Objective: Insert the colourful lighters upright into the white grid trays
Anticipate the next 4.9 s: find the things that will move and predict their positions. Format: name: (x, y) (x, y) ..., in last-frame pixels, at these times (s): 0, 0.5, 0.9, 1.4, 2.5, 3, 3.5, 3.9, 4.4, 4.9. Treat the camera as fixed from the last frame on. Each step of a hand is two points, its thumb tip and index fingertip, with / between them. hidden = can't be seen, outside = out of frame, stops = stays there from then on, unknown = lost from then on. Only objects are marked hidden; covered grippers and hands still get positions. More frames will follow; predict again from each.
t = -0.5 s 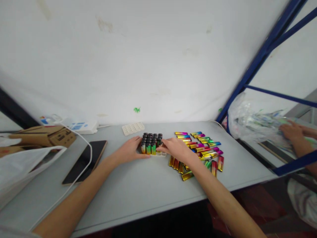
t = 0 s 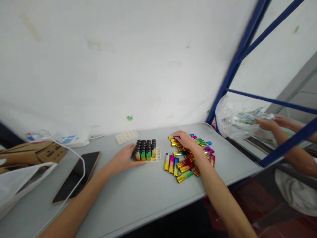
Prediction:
magenta and gold lighter: (174, 137) (174, 130) (168, 137) (164, 142) (153, 152) (151, 157) stops
blue and gold lighter: hidden hidden hidden (178, 140) hidden hidden (175, 140) (170, 137) (170, 137) (167, 136)
right hand: (175, 135)/(173, 134) (174, 130)/(172, 129) (167, 129)/(167, 137) (162, 133)/(166, 145) (151, 154)/(158, 155) (162, 141)/(165, 146) (176, 140)/(175, 140) (167, 133)/(170, 139) (164, 134)/(169, 142) (163, 136)/(163, 142)

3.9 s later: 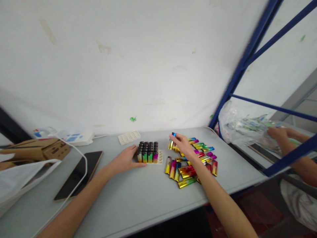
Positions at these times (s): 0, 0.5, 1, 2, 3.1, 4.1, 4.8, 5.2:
blue and gold lighter: (172, 140) (173, 140) (169, 139) (161, 150) (160, 149) (160, 149) (160, 149) hidden
silver and gold lighter: (168, 165) (168, 165) (168, 165) (168, 165) (169, 144) (167, 143) (162, 151) (160, 153)
right hand: (170, 135)/(173, 142) (167, 137)/(171, 145) (166, 138)/(165, 144) (159, 153)/(162, 155) (167, 138)/(166, 141) (165, 141)/(167, 147) (159, 155)/(164, 156) (180, 136)/(180, 138)

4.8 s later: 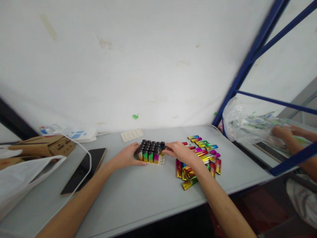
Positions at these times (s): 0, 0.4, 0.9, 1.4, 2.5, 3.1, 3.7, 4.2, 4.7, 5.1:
blue and gold lighter: (193, 138) (191, 138) (188, 138) (182, 132) (174, 139) (165, 149) stops
red and gold lighter: hidden (180, 144) (180, 144) (180, 144) (180, 144) (180, 144) (180, 144) (176, 144) (179, 132) (176, 139)
right hand: (162, 152)/(166, 154) (183, 134)/(182, 136) (189, 138)/(188, 138) (179, 127)/(180, 133) (174, 131)/(169, 138) (165, 150)/(169, 152) (188, 143)/(186, 141) (183, 146)/(180, 146) (180, 128)/(179, 129) (171, 134)/(174, 143)

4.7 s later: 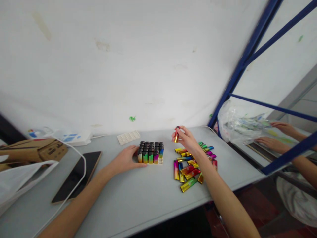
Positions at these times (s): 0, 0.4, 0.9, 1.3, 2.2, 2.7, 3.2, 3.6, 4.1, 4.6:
red and gold lighter: (177, 134) (174, 141) (174, 140) (167, 151) (161, 155) stops
magenta and gold lighter: (176, 170) (176, 170) (176, 170) (176, 170) (176, 170) (176, 170) (173, 164) (172, 146) (174, 142) (176, 144)
right hand: (178, 130)/(177, 131) (168, 136)/(172, 145) (168, 139)/(170, 145) (164, 149)/(170, 155) (167, 147)/(172, 154) (178, 156)/(181, 159) (170, 162)/(175, 161) (169, 142)/(171, 143) (168, 138)/(172, 147) (169, 140)/(174, 148)

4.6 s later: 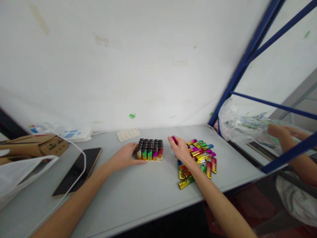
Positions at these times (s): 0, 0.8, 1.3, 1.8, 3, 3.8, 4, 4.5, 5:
white grid tray: (150, 155) (150, 155) (150, 154) hidden (159, 133) stops
white grid tray: (128, 134) (128, 134) (128, 134) (128, 134) (158, 153) (158, 153) (159, 155) stops
magenta and gold lighter: (155, 155) (155, 155) (155, 155) hidden (163, 131) stops
magenta and gold lighter: (175, 141) (164, 154) (161, 154) hidden (167, 131) stops
silver and gold lighter: hidden hidden hidden hidden (177, 147) (163, 140) (166, 142) (168, 140) (161, 141)
right hand: (169, 137)/(173, 146) (161, 156)/(164, 158) (159, 155)/(166, 157) (194, 137)/(192, 140) (181, 146)/(179, 145) (164, 133)/(164, 136) (163, 135)/(163, 137) (163, 139)/(168, 145) (157, 140)/(158, 146)

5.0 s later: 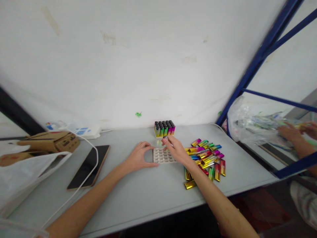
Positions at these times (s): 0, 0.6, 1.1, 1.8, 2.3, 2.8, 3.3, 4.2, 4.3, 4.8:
silver and gold lighter: (167, 141) (156, 146) stops
magenta and gold lighter: (196, 142) (196, 142) (196, 142) (181, 134) (171, 139) (171, 140) (160, 148) (156, 148) stops
red and gold lighter: hidden hidden hidden hidden (186, 147) (186, 147) (186, 147) (183, 146) (181, 145) (174, 137)
right hand: (164, 140)/(164, 145) (155, 148)/(158, 150) (193, 140)/(188, 138) (181, 130)/(179, 133) (167, 135)/(170, 145) (166, 139)/(166, 146) (159, 148)/(161, 151) (183, 144)/(186, 142) (180, 144)/(183, 140) (172, 135)/(172, 128)

